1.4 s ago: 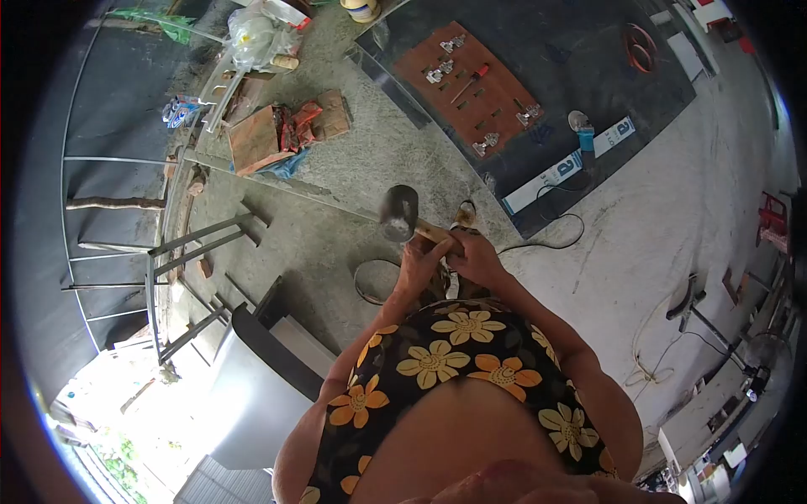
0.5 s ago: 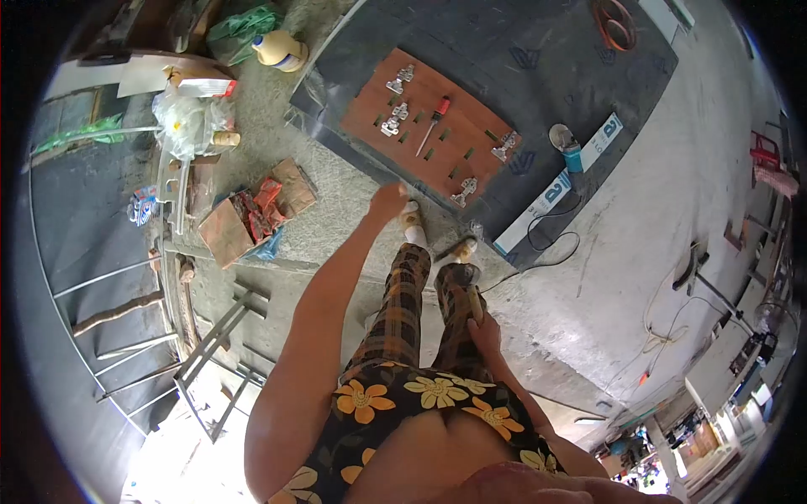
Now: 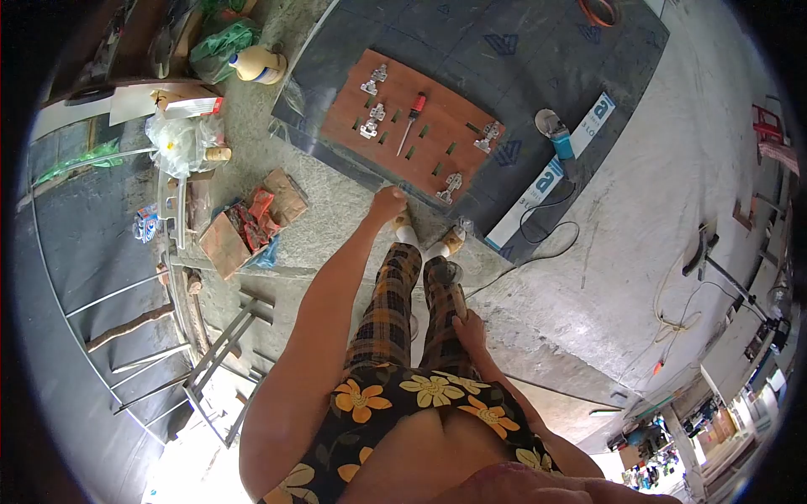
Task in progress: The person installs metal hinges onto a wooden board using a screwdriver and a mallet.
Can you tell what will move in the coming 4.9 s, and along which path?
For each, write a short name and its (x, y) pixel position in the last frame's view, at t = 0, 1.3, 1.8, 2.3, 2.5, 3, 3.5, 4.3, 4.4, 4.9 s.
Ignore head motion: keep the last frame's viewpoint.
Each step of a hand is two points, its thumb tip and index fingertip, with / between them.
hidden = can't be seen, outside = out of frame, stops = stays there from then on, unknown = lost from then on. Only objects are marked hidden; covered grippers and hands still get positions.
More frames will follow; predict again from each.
rubber mallet with wooden handle: (456, 289) (463, 282) (507, 232) (510, 192) (509, 189) (503, 232) (527, 211) (504, 231) (501, 230) (467, 249)
red-handled screwdriver: (411, 120) (411, 120) (411, 120) (411, 113) (409, 112) (401, 112) (335, 168) (319, 277) (329, 280) (350, 298)
left hand: (405, 201)/(400, 196) (404, 161)/(404, 159) (419, 120)/(402, 103) (422, 114)/(405, 101) (419, 110)/(406, 100) (387, 108)/(392, 100) (306, 188)/(306, 150) (291, 306)/(286, 266) (302, 307)/(300, 270) (347, 322)/(336, 287)
right hand: (454, 317)/(462, 316) (456, 308)/(464, 311) (495, 253)/(493, 262) (500, 208)/(499, 216) (498, 204)/(497, 212) (492, 253)/(492, 262) (484, 246)/(484, 253) (459, 279)/(458, 277) (463, 282)/(462, 283) (455, 291)/(459, 302)

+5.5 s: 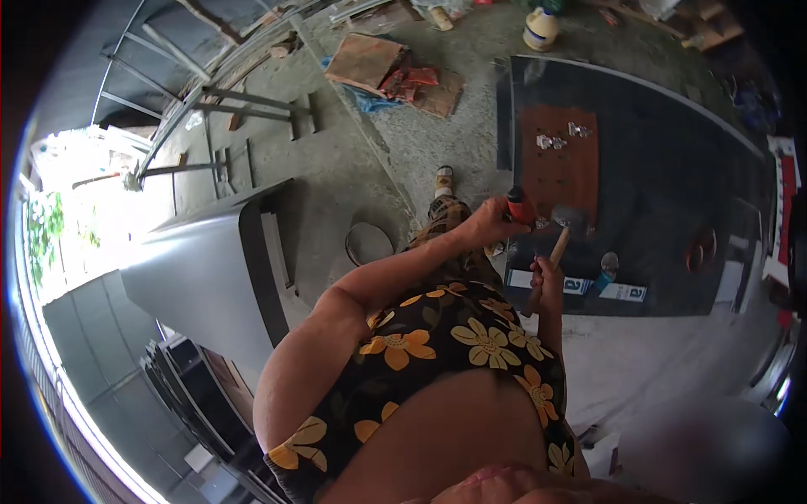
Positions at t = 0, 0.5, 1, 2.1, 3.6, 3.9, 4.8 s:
rubber mallet with wooden handle: (564, 234) (524, 200) (503, 214) (497, 280) (573, 265) (592, 262) (576, 277)
red-handled screwdriver: (525, 210) (471, 192) (433, 169) (512, 194) (553, 241) (561, 242) (572, 243)
left hand: (524, 231)/(529, 216) (472, 210)/(473, 189) (435, 179)/(439, 161) (514, 205)/(521, 191) (548, 244)/(563, 244) (556, 244)/(569, 246) (569, 247)/(581, 247)
right hand: (541, 257)/(536, 261) (506, 227)/(503, 236) (489, 234)/(491, 236) (481, 305)/(499, 301) (563, 266)/(565, 266) (582, 259)/(588, 260) (570, 275)/(576, 274)

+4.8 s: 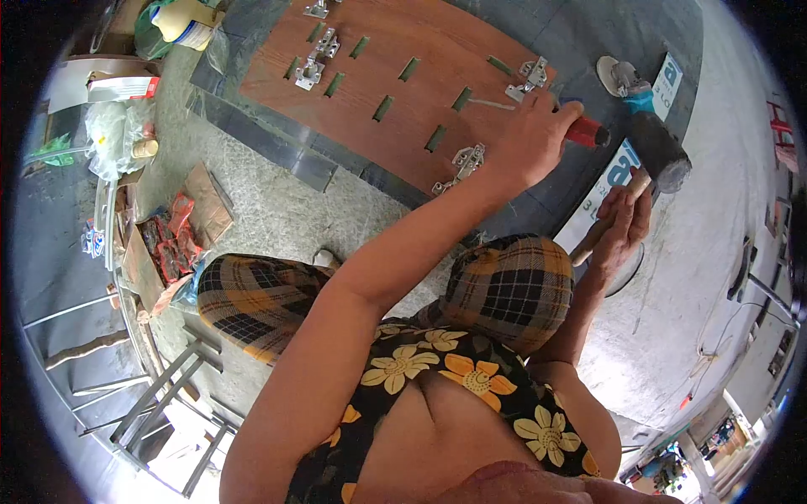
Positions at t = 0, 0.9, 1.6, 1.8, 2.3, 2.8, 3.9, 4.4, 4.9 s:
rubber mallet with wooden handle: (643, 174) (628, 179) (623, 177) (621, 176) (621, 183) (606, 177) (640, 188) (603, 177) (597, 170)
red-handled screwdriver: (555, 122) (555, 126) (535, 110) (534, 107) (539, 115) (539, 111) (540, 110) (538, 112) (531, 109)
left hand: (559, 136)/(577, 107) (556, 141)/(577, 112) (543, 127)/(552, 90) (542, 123)/(552, 89) (547, 128)/(559, 102) (546, 126)/(557, 96) (543, 124)/(553, 94) (542, 125)/(551, 92) (540, 124)/(542, 87)
right hand: (631, 190)/(632, 168) (616, 199)/(611, 185) (613, 197)/(605, 187) (610, 197)/(602, 187) (613, 203)/(603, 196) (600, 195)/(590, 188) (624, 205)/(612, 193) (599, 198)/(585, 192) (595, 191)/(581, 191)

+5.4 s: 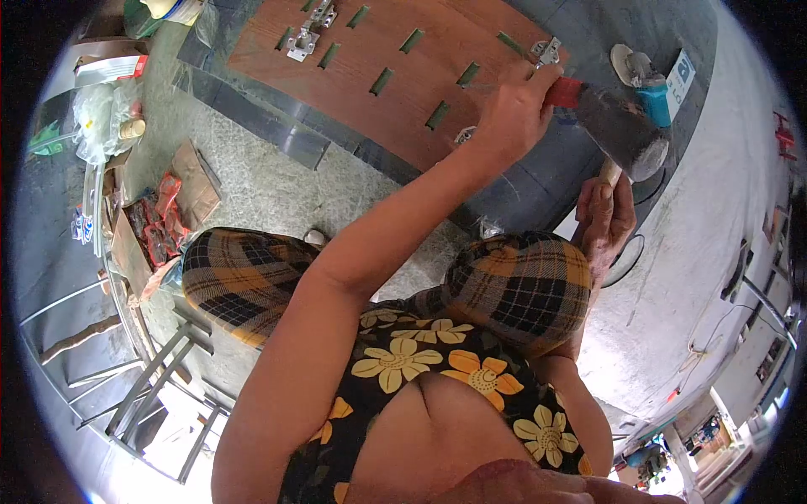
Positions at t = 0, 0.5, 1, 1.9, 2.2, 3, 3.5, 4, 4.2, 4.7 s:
rubber mallet with wooden handle: (614, 160) (643, 175) (630, 181) (627, 185) (625, 184) (584, 163) (576, 160) stops
red-handled screwdriver: (542, 89) (519, 42) (464, 57) (456, 60) (433, 53) (402, 58) (382, 63) (375, 66) (373, 64) (388, 42)
left hand: (549, 105)/(553, 71) (527, 56)/(513, 38) (482, 60)/(475, 30) (448, 44)/(447, 27) (414, 31)/(420, 25) (378, 29)/(386, 37) (362, 32)/(365, 47) (359, 35)/(360, 48) (358, 36)/(356, 49) (390, 25)/(368, 21)
right hand: (610, 179)/(596, 174) (630, 197)/(618, 182) (619, 204)/(615, 182) (619, 204)/(608, 192) (618, 200)/(608, 187) (579, 181)/(578, 168) (570, 178)/(569, 166) stops

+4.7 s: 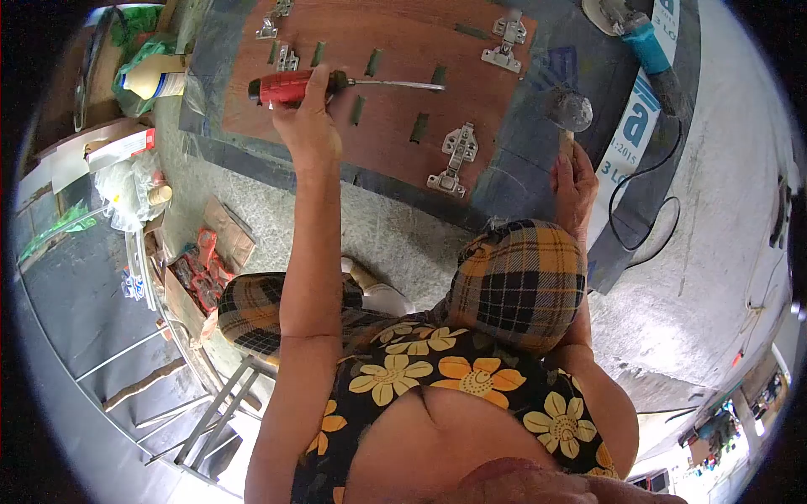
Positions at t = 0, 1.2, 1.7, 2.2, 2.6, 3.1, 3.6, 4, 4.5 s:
rubber mallet with wooden handle: (567, 132) (557, 135) (554, 137) (575, 139) (576, 134) (565, 159) (588, 163) (601, 158) (610, 160)
red-handled screwdriver: (330, 83) (387, 88) (382, 125) (406, 121) (431, 133) (452, 126) (471, 131) stops
left hand: (323, 68)/(306, 70) (403, 94)/(373, 61) (399, 136)/(370, 110) (424, 138)/(401, 104) (440, 151)/(429, 116) (459, 146)/(451, 108) (482, 148)/(472, 108) stops
right hand: (563, 153)/(563, 139) (554, 159)/(561, 144) (550, 158)/(556, 141) (566, 155)/(567, 129) (571, 167)/(566, 151) (567, 193)/(561, 185) (589, 201)/(586, 199) (596, 194)/(595, 199) (608, 191)/(594, 203)

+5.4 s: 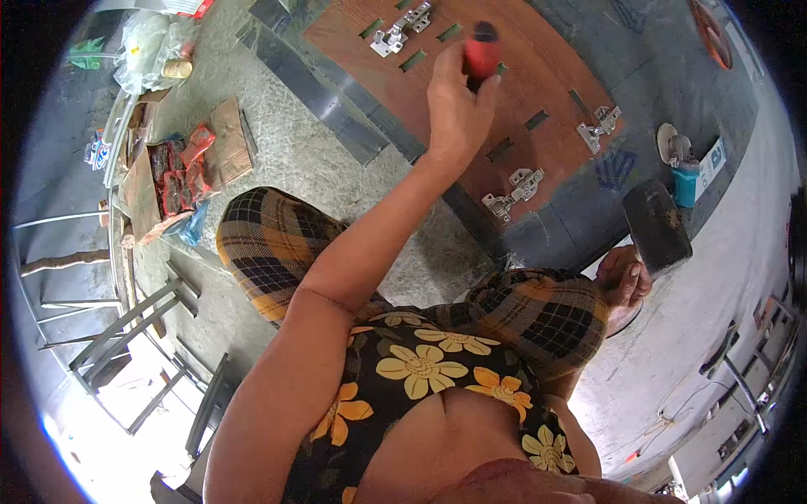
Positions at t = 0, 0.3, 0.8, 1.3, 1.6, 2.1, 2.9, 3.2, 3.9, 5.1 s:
rubber mallet with wooden handle: (647, 239) (642, 239) (641, 246) (646, 245) (648, 221) (534, 210) (527, 226) (536, 207) (702, 231) (697, 238)
red-handled screwdriver: (480, 66) (499, 74) (527, 94) (536, 113) (536, 120) (526, 140) (523, 142) (527, 140) (545, 100) (572, 98)
left hand: (495, 78)/(468, 49) (515, 83)/(488, 54) (542, 110)/(529, 81) (546, 128)/(547, 101) (543, 136)/(549, 109) (533, 160)/(535, 130) (534, 155)/(536, 128) (527, 156)/(531, 129) (556, 111)/(543, 91) (580, 118)/(572, 94)
right hand: (640, 262)/(619, 272) (636, 263)/(618, 270) (631, 265)/(617, 260) (634, 259)/(626, 250) (637, 246)/(639, 230) (551, 239)/(561, 199) (550, 252)/(556, 220) (552, 243)/(560, 210) (697, 250)/(695, 226) (691, 257)/(690, 231)

